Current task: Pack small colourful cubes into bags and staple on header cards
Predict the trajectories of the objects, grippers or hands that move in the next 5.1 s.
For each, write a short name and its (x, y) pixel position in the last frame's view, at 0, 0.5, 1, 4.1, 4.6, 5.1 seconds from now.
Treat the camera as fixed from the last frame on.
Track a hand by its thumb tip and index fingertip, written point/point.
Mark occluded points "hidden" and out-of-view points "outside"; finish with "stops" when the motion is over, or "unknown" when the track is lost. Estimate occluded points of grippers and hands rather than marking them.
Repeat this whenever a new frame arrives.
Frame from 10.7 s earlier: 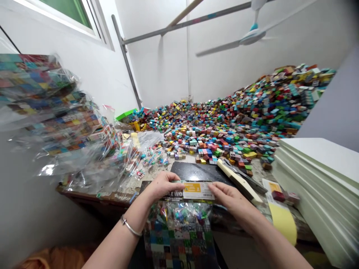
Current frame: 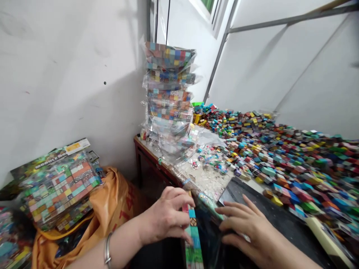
clear plastic bag of colourful cubes: (197, 235) (189, 216) (187, 208) (189, 215) (189, 231) (191, 243)
small clear packets of toy pieces: hidden hidden hidden (241, 165) (197, 234) (184, 207)
left hand: (196, 244)/(187, 228) (176, 236)/(173, 233) (176, 228)/(177, 220) (176, 229)/(174, 232) (176, 229)/(177, 229) (182, 234)/(181, 236)
right hand: (223, 232)/(218, 230) (190, 165)/(192, 161) unknown

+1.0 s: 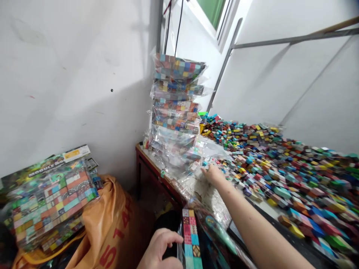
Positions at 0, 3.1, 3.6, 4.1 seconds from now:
clear plastic bag of colourful cubes: (195, 239) (198, 250) outside outside
small clear packets of toy pieces: hidden (254, 186) outside (191, 237)
left hand: (182, 267)/(183, 256) outside outside outside

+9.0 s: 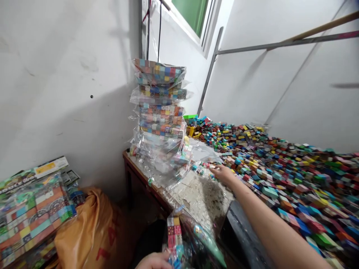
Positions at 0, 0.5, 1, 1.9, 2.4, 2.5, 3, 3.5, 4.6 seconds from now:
small clear packets of toy pieces: (211, 170) (209, 174) (225, 181) (175, 238) hidden hidden hidden hidden hidden
right hand: (211, 170)/(212, 170) (207, 176)/(208, 174) (216, 173)/(219, 179) (178, 243)/(175, 236) outside/(183, 250) outside outside/(176, 266) (171, 247)/(166, 231) outside

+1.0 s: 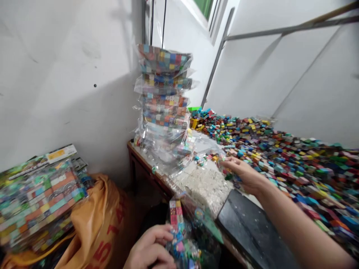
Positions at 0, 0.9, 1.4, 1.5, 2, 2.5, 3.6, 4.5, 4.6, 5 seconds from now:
small clear packets of toy pieces: (227, 169) (178, 216) hidden hidden hidden hidden hidden hidden hidden hidden
right hand: (218, 161)/(221, 166) (181, 220)/(178, 214) outside/(185, 225) outside/(184, 245) (184, 253)/(179, 238) (174, 223)/(170, 210) outside (191, 246)/(176, 242) (191, 243)/(179, 238) outside/(234, 239)

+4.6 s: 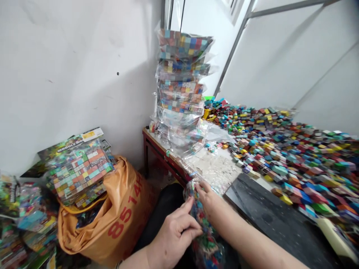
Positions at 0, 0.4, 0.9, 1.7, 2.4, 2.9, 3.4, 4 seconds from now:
clear plastic bag of colourful cubes: (205, 228) (206, 226) (209, 230) (217, 231) (213, 228) (218, 245) (210, 244) (197, 237)
left hand: (198, 230)/(203, 234) (198, 228)/(201, 223) (196, 212)/(187, 226) (232, 257)/(232, 256) outside/(252, 261) (185, 225)/(184, 219) (179, 207)/(191, 203) (182, 212)/(180, 212)
right hand: (204, 207)/(194, 203) (238, 223)/(243, 204) (226, 223)/(222, 217) (238, 241)/(233, 246) (244, 241)/(239, 246) (232, 229)/(231, 238) (246, 230)/(240, 228) (244, 245)/(239, 250)

